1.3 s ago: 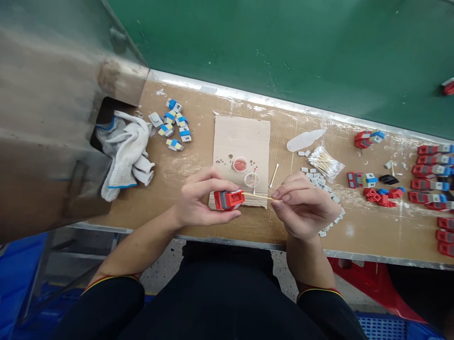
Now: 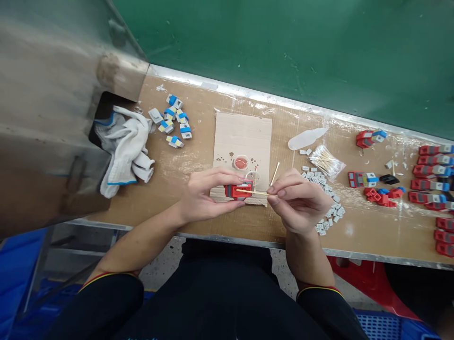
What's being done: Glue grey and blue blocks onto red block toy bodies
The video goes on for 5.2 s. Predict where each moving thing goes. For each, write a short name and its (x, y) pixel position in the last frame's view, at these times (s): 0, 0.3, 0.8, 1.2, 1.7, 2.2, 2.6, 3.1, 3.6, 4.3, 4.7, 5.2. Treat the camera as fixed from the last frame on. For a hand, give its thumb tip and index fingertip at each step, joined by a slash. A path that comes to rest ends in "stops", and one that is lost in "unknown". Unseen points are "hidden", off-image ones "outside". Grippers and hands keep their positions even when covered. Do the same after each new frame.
red block toy body: (238, 190) (238, 191) (233, 189) (232, 188) (228, 186) (229, 188) (231, 191) (230, 190) (231, 189) (232, 188) (234, 187) (236, 190)
wooden cotton swab: (253, 192) (251, 193) (251, 196) (254, 194) (267, 183) (274, 187) (253, 189) (255, 190) (255, 191) (252, 198) (282, 187) (260, 197)
left hand: (248, 204)/(247, 186) (247, 204)/(246, 186) (244, 198)/(241, 185) (243, 196)/(240, 185) (239, 192)/(235, 182) (243, 197)/(235, 183) (244, 198)/(239, 186) (242, 195)/(238, 186) (242, 196)/(240, 186) (243, 197)/(239, 188) (243, 199)/(235, 187) (245, 204)/(240, 187)
right hand: (265, 193)/(273, 200) (263, 195)/(270, 201) (261, 195)/(272, 204) (264, 195)/(273, 202) (274, 183)/(278, 192) (281, 186)/(288, 196) (263, 192)/(271, 201) (264, 192)/(272, 201) (265, 193)/(272, 203) (260, 200)/(266, 209) (294, 190)/(304, 196) (274, 197)/(283, 203)

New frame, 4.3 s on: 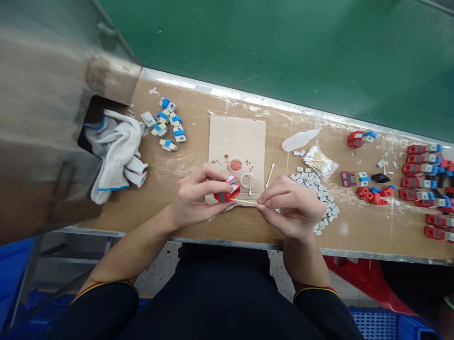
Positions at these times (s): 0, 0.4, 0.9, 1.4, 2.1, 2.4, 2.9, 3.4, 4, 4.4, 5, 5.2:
wooden cotton swab: (246, 201) (276, 190) (254, 199) (247, 201) (249, 201) (251, 202) (254, 202) (283, 189) (254, 182) (252, 181) (277, 188) (254, 194)
left hand: (238, 200)/(233, 191) (238, 201)/(230, 190) (240, 207)/(234, 190) (240, 210)/(240, 193) (240, 210)/(238, 193) (239, 211)/(237, 192) (239, 210)/(237, 191) (239, 208)/(234, 191) (236, 206)/(232, 186) (236, 199)/(221, 182) (239, 204)/(227, 186) (241, 211)/(230, 191)
right hand: (254, 202)/(260, 211) (288, 192)/(297, 198) (268, 200)/(277, 206) (260, 201)/(267, 207) (261, 202)/(269, 209) (262, 202)/(270, 210) (265, 201)/(273, 209) (292, 190)/(301, 197) (258, 180)/(259, 190) (258, 180)/(260, 190) (286, 189)/(295, 195) (267, 196)/(275, 201)

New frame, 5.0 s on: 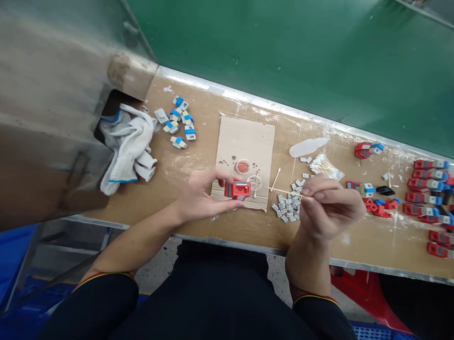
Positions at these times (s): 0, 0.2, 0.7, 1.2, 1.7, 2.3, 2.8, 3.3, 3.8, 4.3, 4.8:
wooden cotton swab: (286, 192) (263, 196) (257, 195) (257, 194) (263, 195) (258, 201) (254, 201) (258, 200) stops
right hand: (295, 194)/(304, 201) (276, 199)/(284, 205) (269, 198)/(275, 206) (271, 197)/(277, 206) (274, 197)/(281, 206) (272, 202)/(280, 209) (267, 202)/(274, 208) (270, 201)/(278, 209) stops

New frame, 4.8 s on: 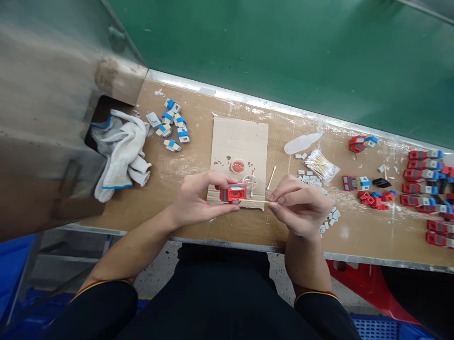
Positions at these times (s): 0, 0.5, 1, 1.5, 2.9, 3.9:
red block toy body: (233, 193) (231, 191) (149, 129) (150, 203) (174, 324) (240, 177)
wooden cotton swab: (255, 200) (281, 190) (256, 186) stops
grey, blue and yellow block: (172, 145) (172, 145) (172, 145) (172, 145) (449, 250) (305, 178)
left hand: (241, 210)/(230, 192) (238, 209)/(226, 190) (144, 138)/(127, 118) (160, 222)/(142, 192) outside/(174, 306) (230, 171)/(251, 155)
right hand: (266, 201)/(273, 209) (291, 190)/(300, 196) (255, 191)/(252, 187) (227, 171)/(222, 167) (415, 263)/(441, 227) (294, 194)/(315, 176)

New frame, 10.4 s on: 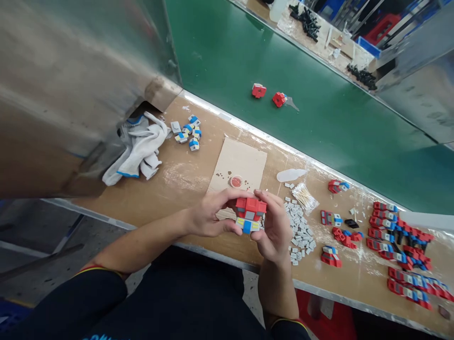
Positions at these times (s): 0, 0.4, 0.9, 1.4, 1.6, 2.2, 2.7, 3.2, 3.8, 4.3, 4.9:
red block toy body: (250, 208) (251, 211) (249, 214) (248, 217) (247, 217) (248, 220) (247, 221) stops
grey, blue and yellow block: (248, 225) (250, 228) (249, 231) (246, 234) (246, 235) (246, 238) (245, 239) stops
left hand: (242, 237)/(255, 196) (244, 238)/(257, 197) (246, 249)/(257, 200) (241, 250)/(254, 203) (241, 251)/(254, 204) (241, 253)/(257, 204) (240, 253)/(253, 207) (240, 253)/(253, 207) (238, 256)/(253, 211) (239, 256)/(254, 211) (242, 256)/(254, 211)
right hand: (252, 236)/(262, 194) (255, 237)/(258, 198) (252, 239)/(257, 198) (250, 245)/(256, 200) (249, 245)/(257, 201) (250, 247)/(258, 204) (250, 249)/(257, 206) (250, 249)/(258, 205) (248, 253)/(261, 209) stops

